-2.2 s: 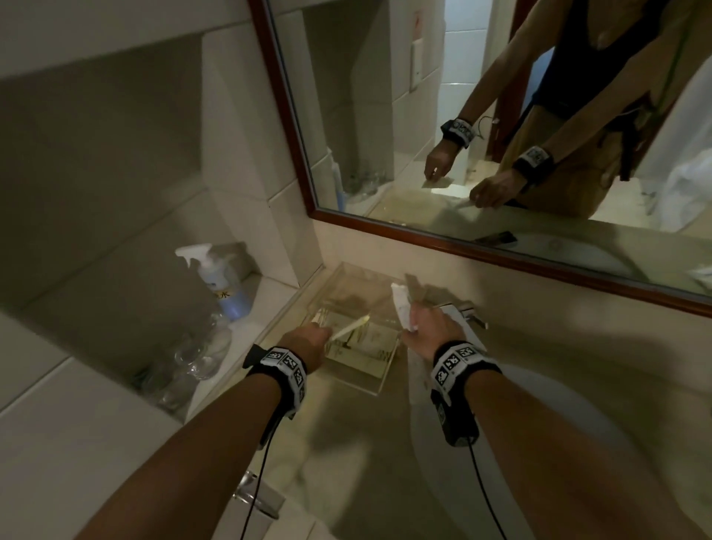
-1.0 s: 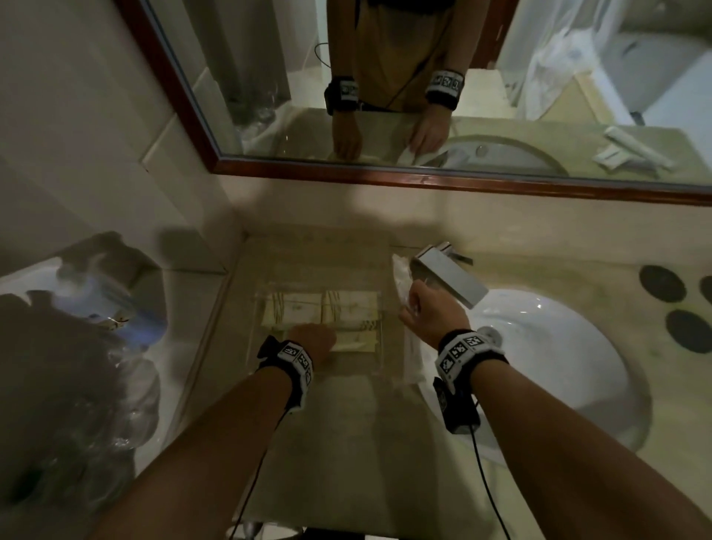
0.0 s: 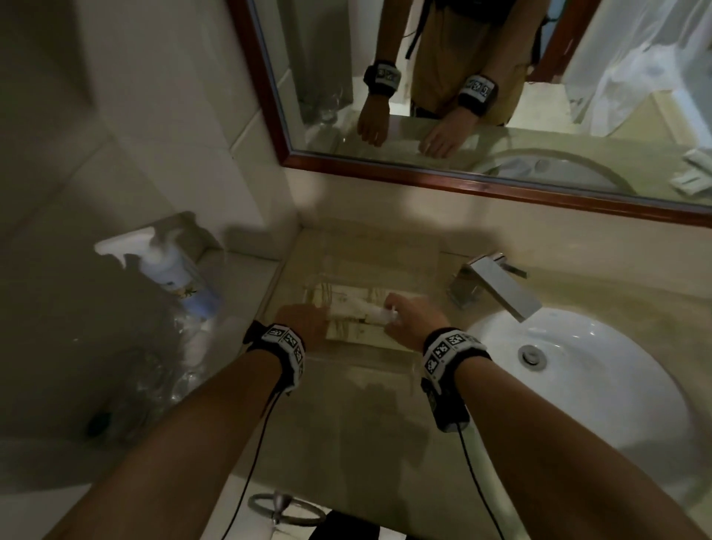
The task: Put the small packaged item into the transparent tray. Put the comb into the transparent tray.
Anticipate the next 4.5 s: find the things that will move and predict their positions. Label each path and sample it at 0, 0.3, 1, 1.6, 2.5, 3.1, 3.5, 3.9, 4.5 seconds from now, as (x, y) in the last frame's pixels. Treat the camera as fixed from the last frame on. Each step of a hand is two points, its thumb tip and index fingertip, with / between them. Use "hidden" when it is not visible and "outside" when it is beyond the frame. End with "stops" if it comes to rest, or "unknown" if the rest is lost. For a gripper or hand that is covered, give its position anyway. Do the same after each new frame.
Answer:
long white comb packet: (384, 315) (352, 346) (356, 357) stops
left hand: (321, 324)/(318, 318) (297, 320)/(294, 310) (323, 315)/(319, 309) (385, 303)/(380, 292) (626, 357)/(612, 344) outside outside outside outside
right hand: (388, 323)/(387, 311) (359, 347)/(354, 344) (372, 352)/(372, 358) (452, 323)/(456, 336) outside/(709, 422) outside outside outside outside

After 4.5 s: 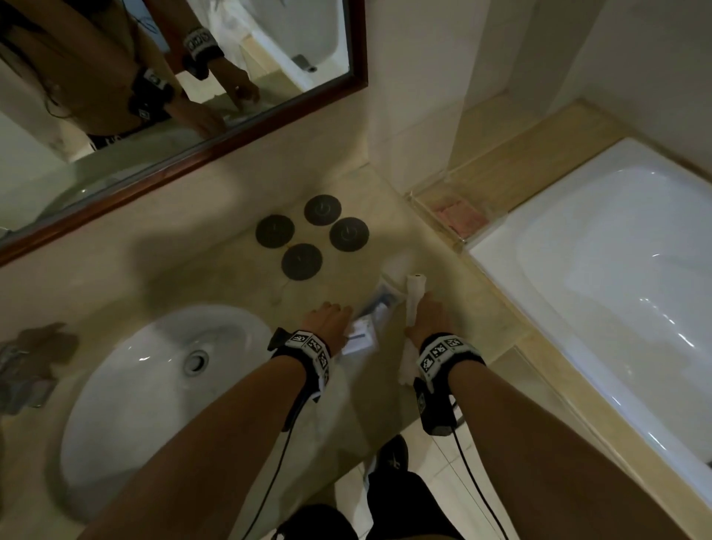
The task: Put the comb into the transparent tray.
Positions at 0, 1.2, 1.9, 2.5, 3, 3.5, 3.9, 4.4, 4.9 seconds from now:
long white toiletry packet: (413, 323) (181, 375) outside outside outside outside outside stops
small flat white packet: (358, 335) (138, 409) outside outside outside outside outside outside outside
left hand: (347, 333)/(344, 313) (103, 437)/(104, 415) outside outside outside outside outside outside outside
right hand: (408, 326)/(422, 304) (192, 382)/(204, 374) outside outside outside outside outside outside outside

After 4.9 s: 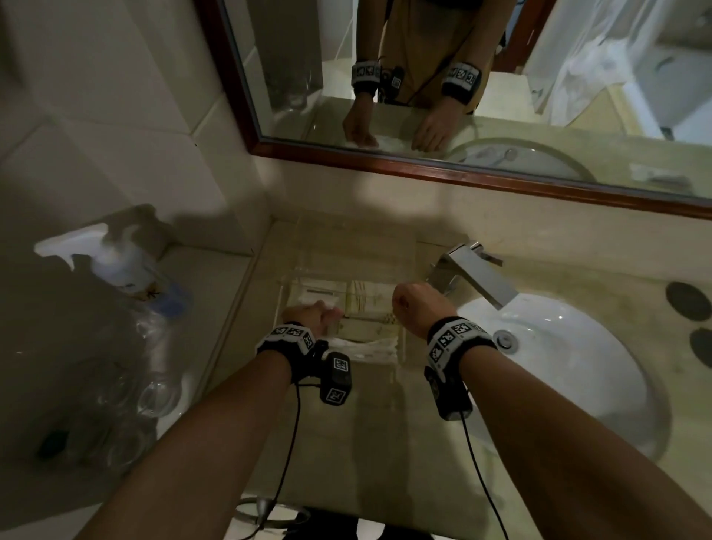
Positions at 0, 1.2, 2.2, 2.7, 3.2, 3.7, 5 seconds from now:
razor in translucent wrapper: outside outside outside outside outside outside (483, 404)
left hand: (323, 304)/(332, 311) (444, 291)/(429, 294) (683, 385)/(678, 383) outside outside outside (455, 419)/(441, 403)
right hand: (400, 298)/(398, 308) (513, 294)/(510, 304) outside outside outside outside (610, 414)/(608, 424)

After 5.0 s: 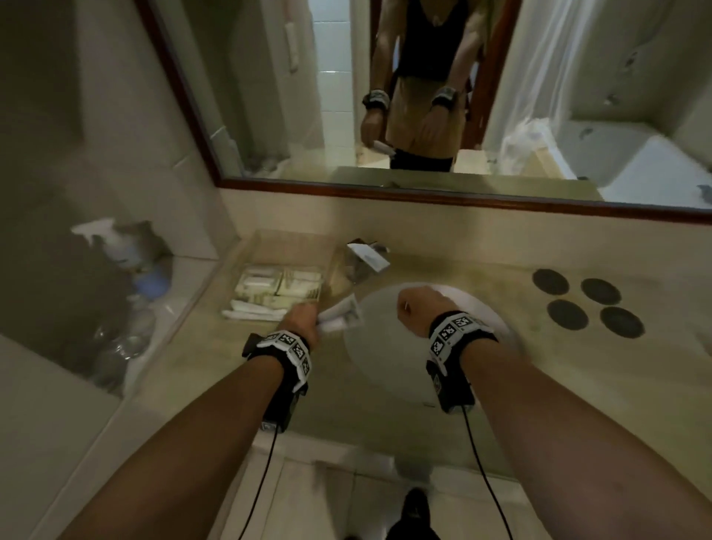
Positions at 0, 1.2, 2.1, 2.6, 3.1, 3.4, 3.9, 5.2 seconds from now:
razor in translucent wrapper: (337, 315) (283, 277) (257, 256) (231, 240) (216, 229) stops
left hand: (319, 326)/(314, 320) (263, 309)/(262, 306) (273, 297)/(275, 290) (275, 304)/(281, 290) (274, 299)/(277, 285) (268, 300)/(271, 286) (262, 297)/(262, 280) (249, 308)/(255, 293)
right hand: (406, 307)/(409, 317) (329, 275)/(333, 276) (307, 279)/(305, 284) (280, 300)/(290, 286) (273, 294)/(282, 278) (274, 298)/(285, 283) (273, 301)/(283, 286) (294, 302)/(300, 283)

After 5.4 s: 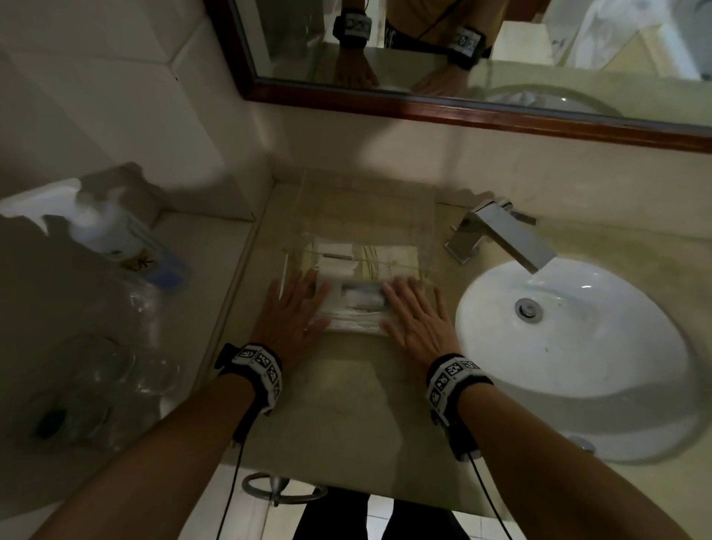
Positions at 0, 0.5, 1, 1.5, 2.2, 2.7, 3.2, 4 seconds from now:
transparent tray: (355, 291) (355, 291) (354, 289) (356, 275) (359, 263) (361, 250) (363, 235) (366, 226)
left hand: (325, 315)/(323, 282) (352, 308)/(351, 278) (344, 335)/(323, 280) (343, 308)/(323, 278) (343, 306)/(343, 274) (340, 299)/(346, 265) (335, 284)/(334, 255) (344, 255)/(348, 235)
right hand: (387, 318)/(390, 284) (359, 311)/(361, 281) (368, 335)/(385, 279) (379, 311)/(382, 271) (385, 317)/(378, 270) (387, 310)/(384, 264) (397, 272)/(389, 242) (395, 270)/(391, 238)

